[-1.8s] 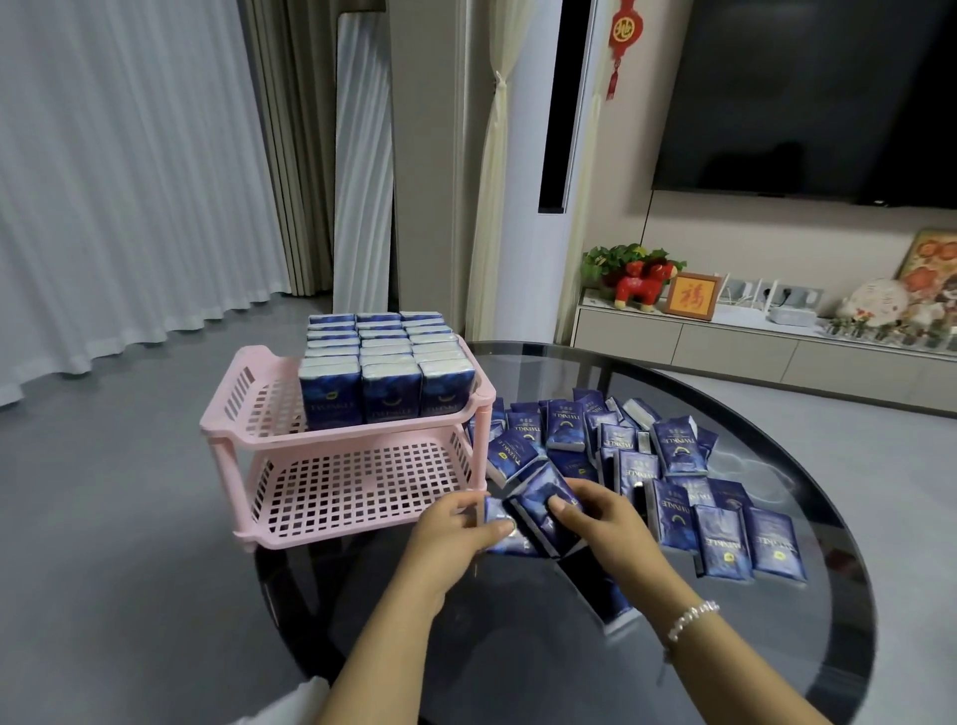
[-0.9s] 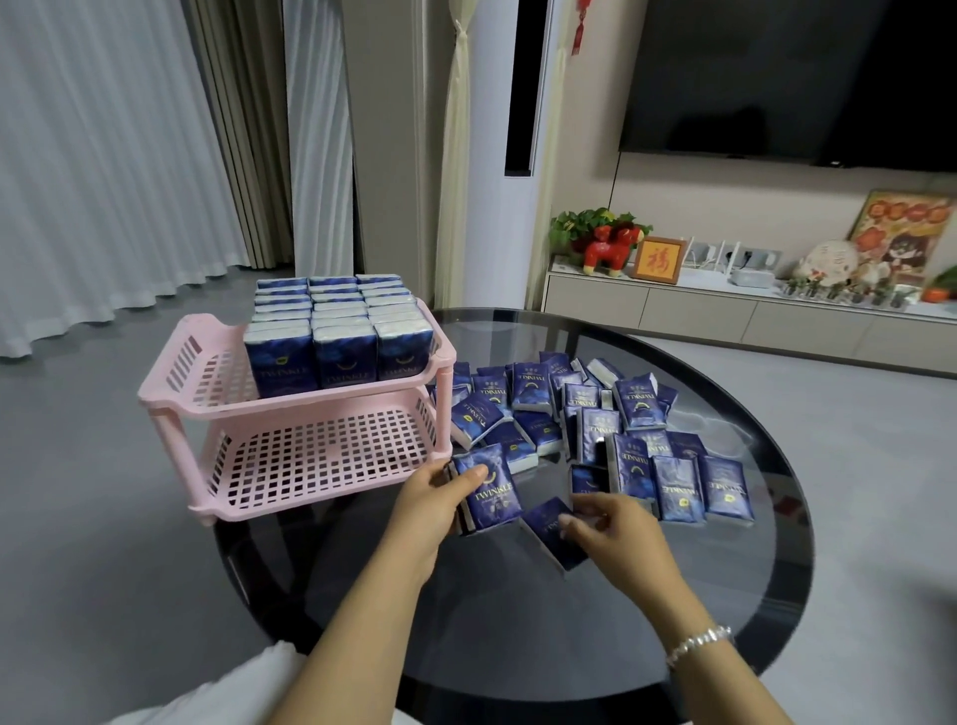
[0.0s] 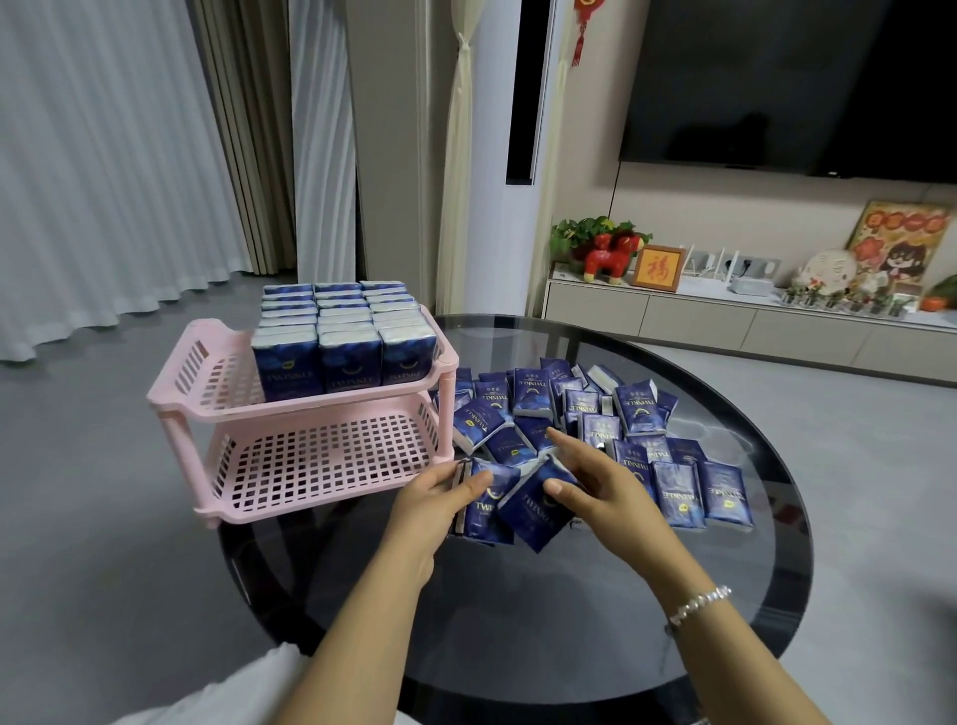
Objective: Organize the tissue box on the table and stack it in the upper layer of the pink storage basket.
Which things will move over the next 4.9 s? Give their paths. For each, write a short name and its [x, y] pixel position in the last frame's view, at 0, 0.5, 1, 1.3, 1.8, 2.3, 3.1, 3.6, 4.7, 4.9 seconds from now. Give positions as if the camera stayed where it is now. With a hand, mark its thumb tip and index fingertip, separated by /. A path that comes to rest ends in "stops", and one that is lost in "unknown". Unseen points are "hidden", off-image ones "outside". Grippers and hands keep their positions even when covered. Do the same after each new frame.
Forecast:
blue tissue pack: [465, 505] [484, 510] [501, 480] [510, 482] [465, 426] [292, 293] [202, 268] hidden [239, 296] [239, 296]
blue tissue pack: [487, 501] [496, 514] [507, 495] [516, 497] [474, 441] [302, 308] [207, 276] hidden [237, 306] [237, 306]
blue tissue pack: [538, 502] [520, 512] [515, 533] [521, 534] [484, 485] [317, 364] [218, 307] [231, 334] stops
left hand: [491, 475]/[485, 466] [518, 501]/[517, 483] [505, 551]/[496, 477] [520, 556]/[500, 467] [482, 501]/[457, 419] [319, 376]/[293, 288] [210, 311]/[191, 257] [225, 330]/[219, 275] [290, 301]/[301, 273] [384, 331]/[397, 304]
right hand: [544, 482]/[540, 433] [515, 479]/[504, 448] [522, 537]/[509, 455] [532, 543]/[512, 467] [492, 482]/[465, 405] [326, 357]/[296, 265] [210, 299]/[225, 270] [225, 315]/[204, 282] [312, 289]/[294, 265] [410, 319]/[394, 296]

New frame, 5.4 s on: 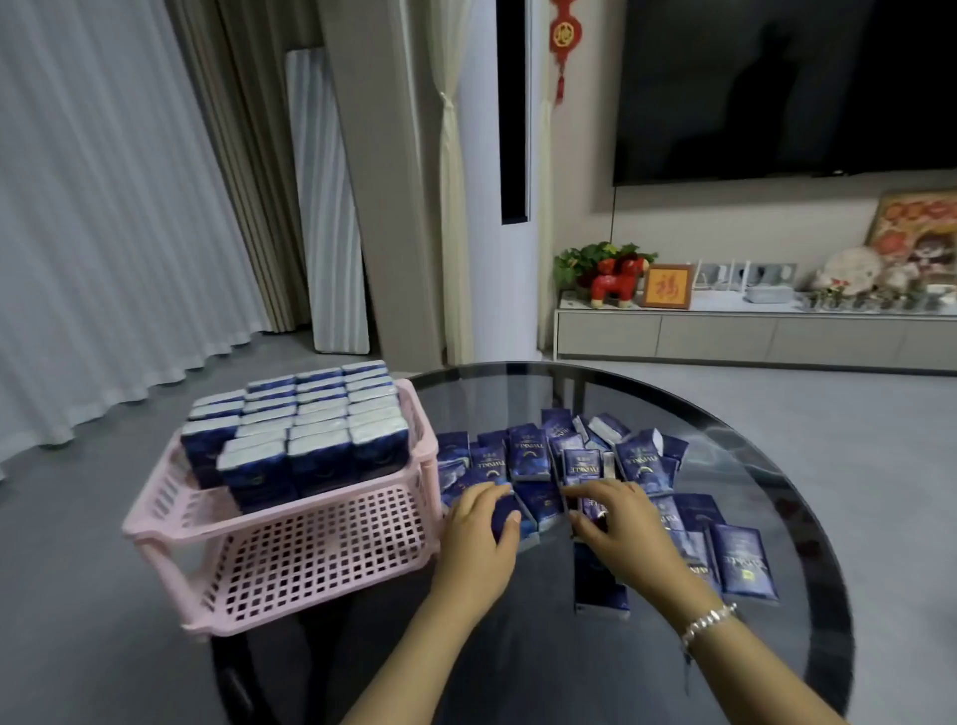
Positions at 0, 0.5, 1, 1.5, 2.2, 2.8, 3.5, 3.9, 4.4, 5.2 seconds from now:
blue tissue pack: [508, 511] [509, 503] [508, 556] [477, 584] [460, 574] [441, 567] [401, 591] [406, 590] [413, 590] [287, 617]
blue tissue pack: [592, 508] [587, 501] [553, 538] [537, 559] [509, 548] [465, 559] [419, 580] [423, 577] [429, 580] [291, 616]
blue tissue pack: hidden hidden [513, 605] [513, 605] [513, 605] [513, 605] [509, 591] [529, 561] [472, 543] [354, 574]
left hand: [515, 505]/[511, 478] [527, 507]/[507, 469] [524, 564]/[508, 517] [484, 603]/[445, 546] [460, 586]/[452, 541] [463, 562]/[440, 521] [408, 554]/[404, 551] [412, 553]/[408, 543] [427, 553]/[426, 544] [312, 581]/[332, 542]
right hand: [567, 510]/[559, 483] [567, 515]/[573, 476] [544, 553]/[540, 497] [536, 548]/[528, 515] [518, 544]/[524, 541] [460, 547]/[478, 548] [478, 621]/[467, 560] [505, 552]/[507, 521] [463, 540]/[474, 548] [328, 576]/[315, 517]

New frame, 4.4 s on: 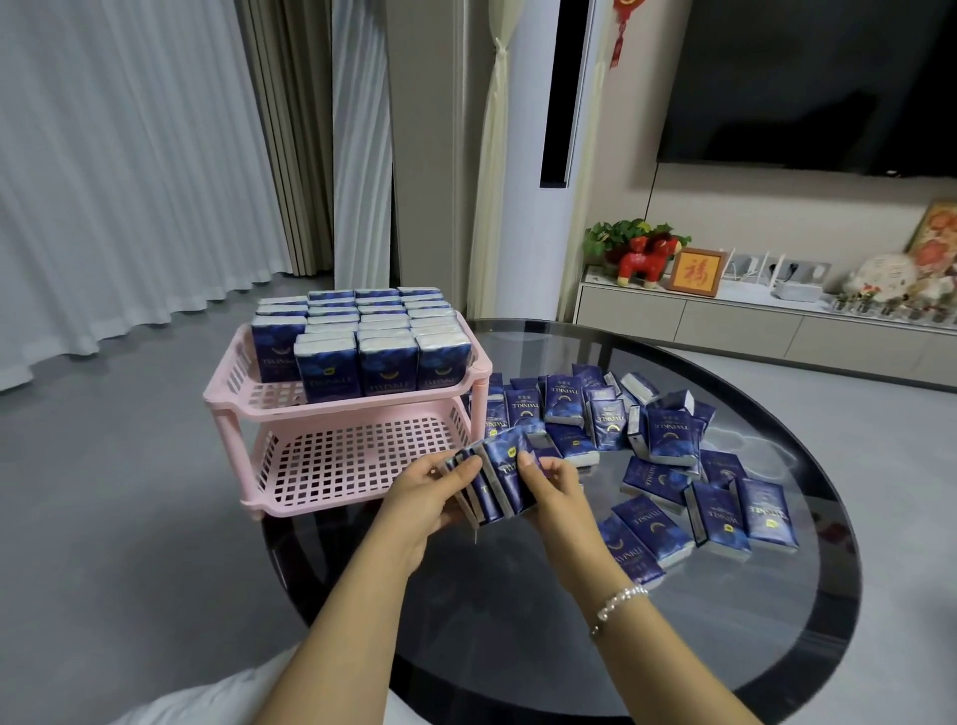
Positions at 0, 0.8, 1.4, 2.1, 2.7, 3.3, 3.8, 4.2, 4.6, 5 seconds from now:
blue tissue pack: [464, 493] [370, 483] hidden hidden hidden hidden hidden hidden hidden hidden
blue tissue pack: [481, 484] [380, 479] hidden hidden hidden hidden hidden hidden hidden hidden
blue tissue pack: [510, 469] [415, 470] [259, 332] [283, 369] [277, 369] [270, 369] [270, 369] [270, 369] [270, 369] hidden
blue tissue pack: [630, 552] [630, 552] [630, 552] [630, 552] [630, 552] [630, 552] [593, 556] [519, 484] [381, 397] [258, 356]
left hand: [481, 461]/[477, 457] [398, 453]/[405, 432] [233, 308]/[234, 285] [276, 359]/[269, 302] [338, 337]/[351, 309] [597, 506]/[598, 492] [598, 540]/[588, 521] [516, 468]/[508, 443] [372, 382]/[358, 349] [253, 347]/[241, 314]
right hand: [516, 453]/[522, 465] [411, 452]/[398, 403] [238, 309]/[247, 266] [273, 340]/[275, 326] [363, 328]/[349, 308] [625, 505]/[613, 484] [613, 562]/[615, 516] [528, 483]/[532, 430] [395, 391]/[394, 333] [321, 365]/[309, 321]

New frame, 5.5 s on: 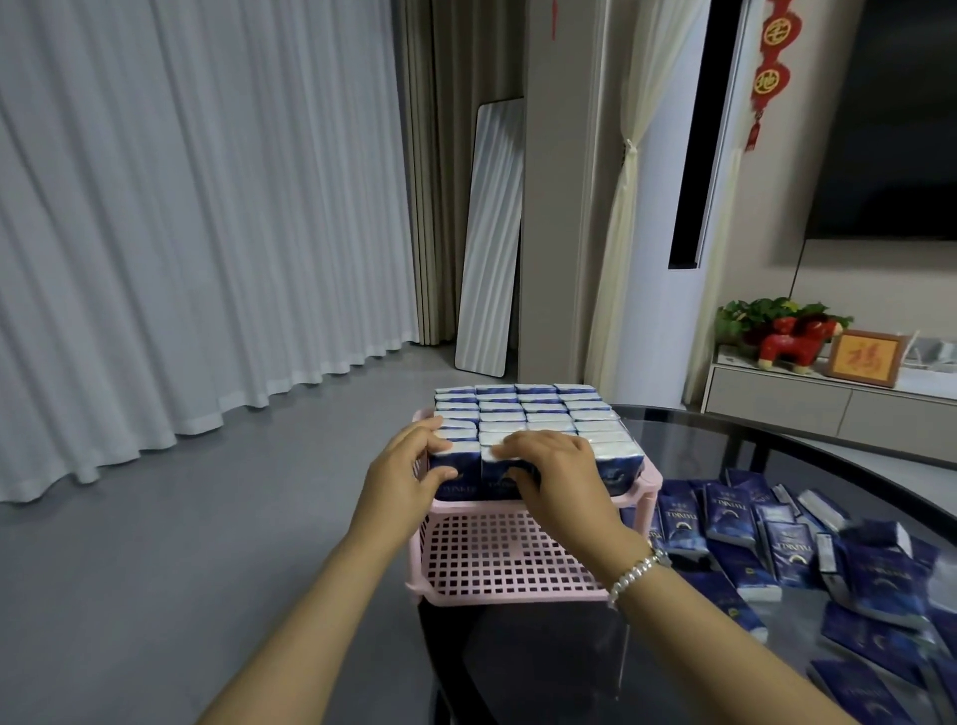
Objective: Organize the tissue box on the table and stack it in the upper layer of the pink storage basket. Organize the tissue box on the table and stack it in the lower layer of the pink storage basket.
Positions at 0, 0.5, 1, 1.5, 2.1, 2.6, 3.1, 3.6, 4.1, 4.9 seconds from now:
blue tissue pack: [725, 601] [725, 601] [724, 601] [723, 600] [719, 607] [719, 638] [725, 655] [727, 637] [702, 618] [673, 625]
blue tissue pack: [863, 694] [863, 694] [863, 694] [863, 694] [863, 718] outside outside [811, 654] [725, 606] [692, 610]
left hand: [451, 470]/[449, 452] [467, 461]/[466, 419] [633, 543]/[632, 527] [716, 598]/[693, 582] [724, 618]/[696, 562] [714, 611]/[710, 598] [711, 615]/[712, 608] [706, 605]/[717, 590] [723, 593]/[695, 575] [680, 592]/[662, 578]
right hand: [515, 463]/[491, 447] [511, 471]/[498, 434] [670, 539]/[659, 514] [735, 603]/[743, 579] [806, 639]/[797, 600] outside/[851, 712] [861, 699]/[865, 658] [834, 652]/[824, 626] [761, 598]/[759, 615] [722, 576]/[748, 553]

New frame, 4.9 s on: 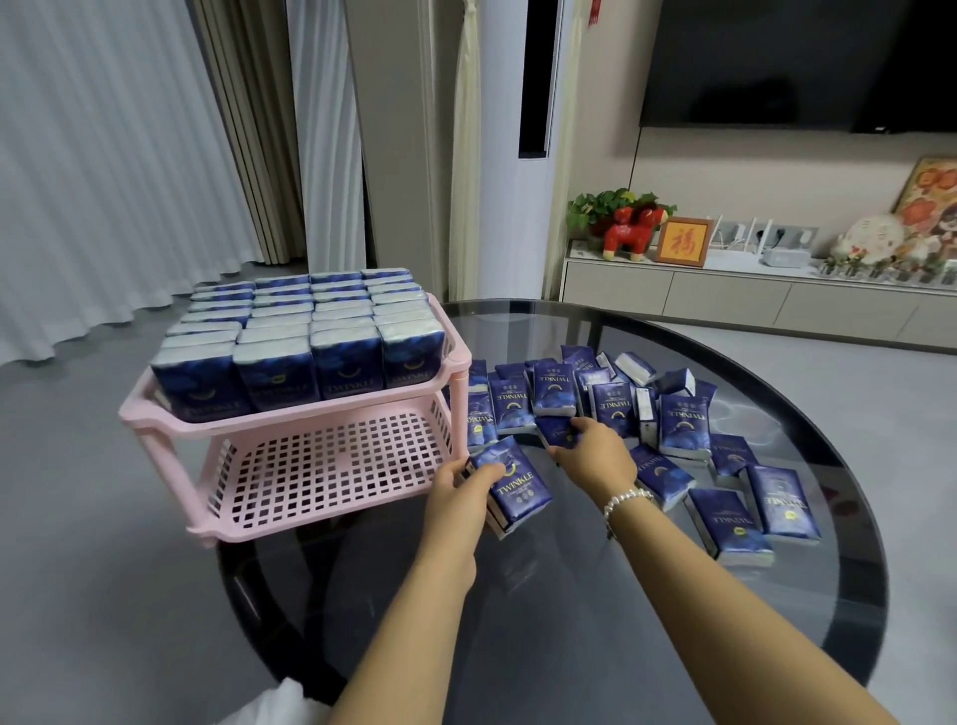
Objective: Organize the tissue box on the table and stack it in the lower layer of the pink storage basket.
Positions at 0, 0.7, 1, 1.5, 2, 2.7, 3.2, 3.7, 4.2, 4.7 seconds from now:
blue tissue pack: [498, 499] [486, 509] [493, 512] [494, 527] [498, 492] [390, 404] hidden hidden hidden hidden
blue tissue pack: [511, 481] [508, 494] [524, 509] [506, 524] [504, 512] [396, 413] hidden hidden hidden hidden
blue tissue pack: [559, 432] [582, 495] [592, 510] [537, 523] [513, 554] [405, 444] [412, 417] stops
left hand: [501, 468]/[488, 458] [504, 480]/[487, 473] [527, 490]/[512, 478] [543, 512]/[518, 481] [522, 578]/[481, 481] [413, 450]/[380, 408] [416, 419]/[395, 402] [421, 423]/[401, 399] [419, 436]/[396, 422] [452, 446]/[451, 442]
right hand: [546, 444]/[571, 419] [598, 481]/[614, 446] [600, 460]/[584, 457] [536, 476]/[527, 442] [530, 558]/[513, 479] [451, 448]/[447, 443] [455, 449]/[450, 440] [454, 449]/[449, 436] [452, 447]/[449, 434] [497, 438]/[492, 421]

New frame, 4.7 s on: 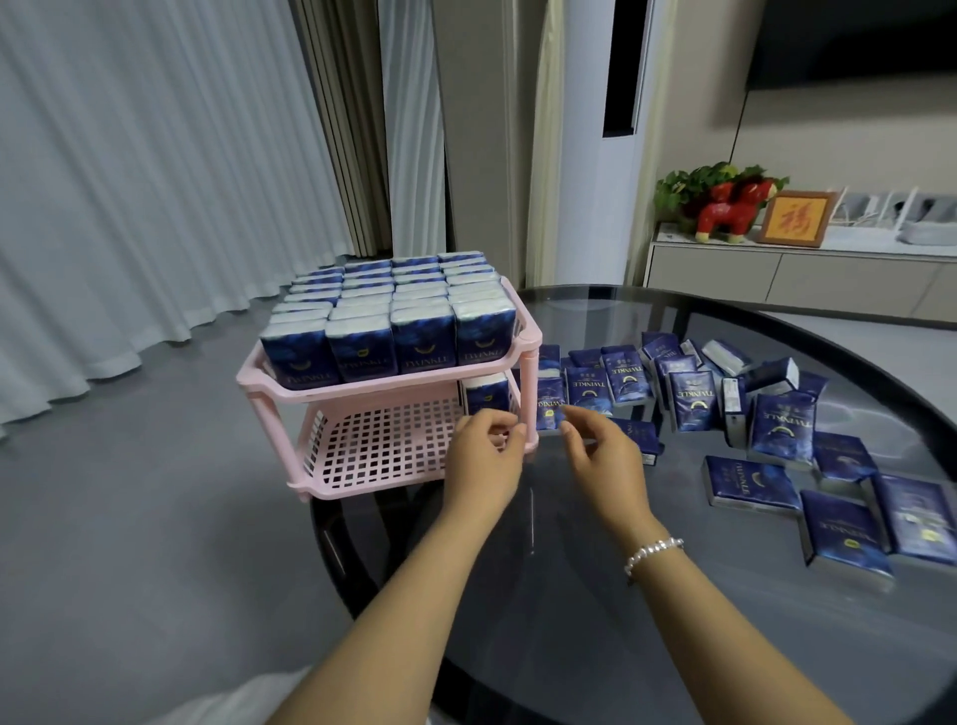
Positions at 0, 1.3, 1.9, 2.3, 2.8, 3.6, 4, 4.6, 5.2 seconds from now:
blue tissue pack: [639, 438] [616, 478] [602, 472] [610, 473] [619, 479] [606, 483] [599, 494] [614, 504] [611, 515]
blue tissue pack: [752, 484] [730, 480] [726, 501] [672, 458] [637, 462] [622, 468] [613, 481] [626, 499] [624, 507]
blue tissue pack: [782, 426] [782, 426] [782, 426] [782, 426] [782, 426] [750, 456] [664, 453] [648, 483] [646, 497]
blue tissue pack: [845, 535] [845, 535] [845, 535] [845, 535] [845, 535] [845, 535] [845, 535] [845, 535] [794, 573]
left hand: [519, 427]/[518, 423] [601, 457]/[586, 444] [589, 445]/[582, 434] [596, 446]/[595, 432] [628, 444]/[614, 432] [609, 446]/[605, 442] [610, 444]/[594, 439] [644, 465]/[626, 459] [646, 481]/[622, 470]
right hand: [565, 422]/[561, 404] [728, 474]/[715, 437] [690, 455]/[703, 448] [705, 431]/[686, 409] [648, 463]/[665, 478] [730, 430]/[757, 415] [677, 434]/[687, 451] [693, 478]/[703, 490] [758, 571]/[778, 548]

